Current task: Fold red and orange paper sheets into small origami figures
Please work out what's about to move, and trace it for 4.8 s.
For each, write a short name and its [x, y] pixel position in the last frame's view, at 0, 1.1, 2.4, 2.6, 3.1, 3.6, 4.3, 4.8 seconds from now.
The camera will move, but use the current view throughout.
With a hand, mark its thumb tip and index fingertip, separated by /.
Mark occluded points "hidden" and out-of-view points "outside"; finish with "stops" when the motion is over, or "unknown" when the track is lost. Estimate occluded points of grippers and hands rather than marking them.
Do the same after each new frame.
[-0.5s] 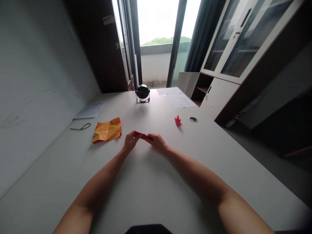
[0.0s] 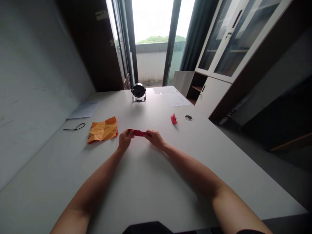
red origami boat: [139, 133] [170, 119] stops
orange paper sheet: [103, 130] [103, 131] [136, 131] [139, 132] [143, 135] stops
left hand: [134, 131]/[135, 132] [119, 131]/[117, 127] [144, 138]/[148, 134] [135, 134]/[139, 131] [141, 141]/[140, 135] [140, 138]/[138, 130] [128, 135]/[130, 130] [131, 143]/[133, 132]
right hand: [145, 135]/[146, 137] [173, 123]/[175, 121] [158, 127]/[156, 128] [155, 127]/[153, 128] [144, 138]/[143, 130] [146, 137]/[146, 130] [155, 138]/[152, 132] [153, 134]/[151, 133]

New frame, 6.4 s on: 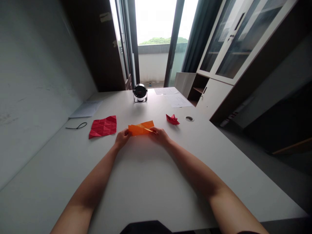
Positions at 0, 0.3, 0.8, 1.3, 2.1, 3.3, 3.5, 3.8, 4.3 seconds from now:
orange paper sheet: [141, 129] [142, 131] [142, 129] [142, 132] stops
left hand: [133, 133]/[133, 132] [132, 133]/[133, 133] [131, 134]/[131, 125] [137, 137]/[141, 136] [139, 139]/[138, 131] [136, 136]/[138, 137] unknown
right hand: [152, 134]/[149, 131] [154, 131]/[154, 132] [152, 132]/[152, 123] [146, 138]/[142, 132] [149, 140]/[148, 130] [149, 137]/[147, 134] [148, 143]/[145, 135] stops

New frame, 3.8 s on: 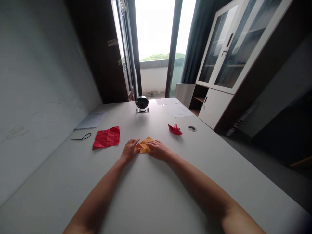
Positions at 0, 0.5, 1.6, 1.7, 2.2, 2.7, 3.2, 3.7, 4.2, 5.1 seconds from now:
orange paper sheet: [145, 146] [146, 144] [146, 146] [145, 149] [141, 148] [143, 149] [141, 151] [140, 157] [143, 147] [141, 150]
left hand: [139, 149]/[141, 140] [143, 151]/[143, 143] [143, 145]/[146, 144] [143, 145]/[146, 145] [140, 142]/[143, 144] [142, 144]/[144, 146] [141, 145]/[142, 148] [139, 146]/[139, 150] [139, 146]/[139, 145] [136, 143]/[138, 145]
right hand: [149, 153]/[145, 145] [150, 154]/[146, 145] [153, 141]/[153, 142] [153, 142]/[151, 142] [149, 146]/[146, 147] [148, 149]/[145, 144] [147, 147]/[149, 150] [146, 150]/[148, 152] [150, 144]/[152, 147] [152, 141]/[151, 146]

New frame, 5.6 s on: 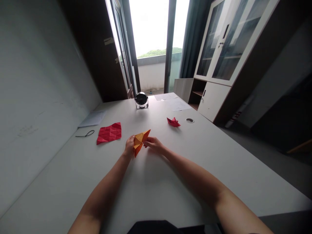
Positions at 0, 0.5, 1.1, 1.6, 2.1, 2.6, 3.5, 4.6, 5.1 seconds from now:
orange paper sheet: [140, 141] [141, 141] [142, 140] [144, 139] [147, 139] [144, 140] [146, 140] [146, 141] [145, 147]
left hand: [136, 135]/[136, 137] [136, 135]/[137, 137] [137, 136]/[137, 137] [138, 136]/[138, 137] [142, 138]/[142, 133] [139, 137]/[140, 133] [141, 139]/[141, 137] [142, 140]/[143, 139] [143, 140]/[144, 138]

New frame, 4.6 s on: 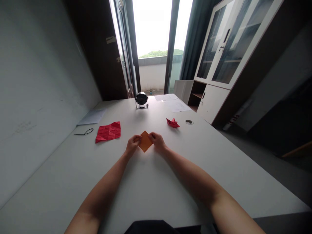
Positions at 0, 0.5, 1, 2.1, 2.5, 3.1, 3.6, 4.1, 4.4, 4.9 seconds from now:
orange paper sheet: [145, 141] [144, 146] [144, 141] [144, 141] [146, 142] [144, 150] [143, 145] [143, 144] [145, 144] [144, 132]
right hand: [149, 136]/[149, 138] [147, 140]/[147, 142] [150, 135]/[149, 137] [147, 138]/[148, 140] [148, 137]/[148, 135] [145, 142]/[147, 144] [148, 136]/[150, 140] [148, 137]/[150, 141] [149, 134]/[151, 140] [150, 135]/[148, 135]

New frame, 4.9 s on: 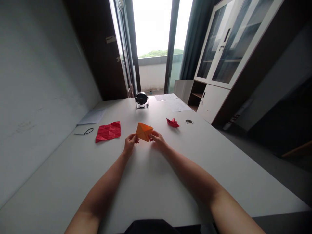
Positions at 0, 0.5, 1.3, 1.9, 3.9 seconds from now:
orange paper sheet: [144, 132] [144, 136] [142, 144] [143, 142] [145, 139]

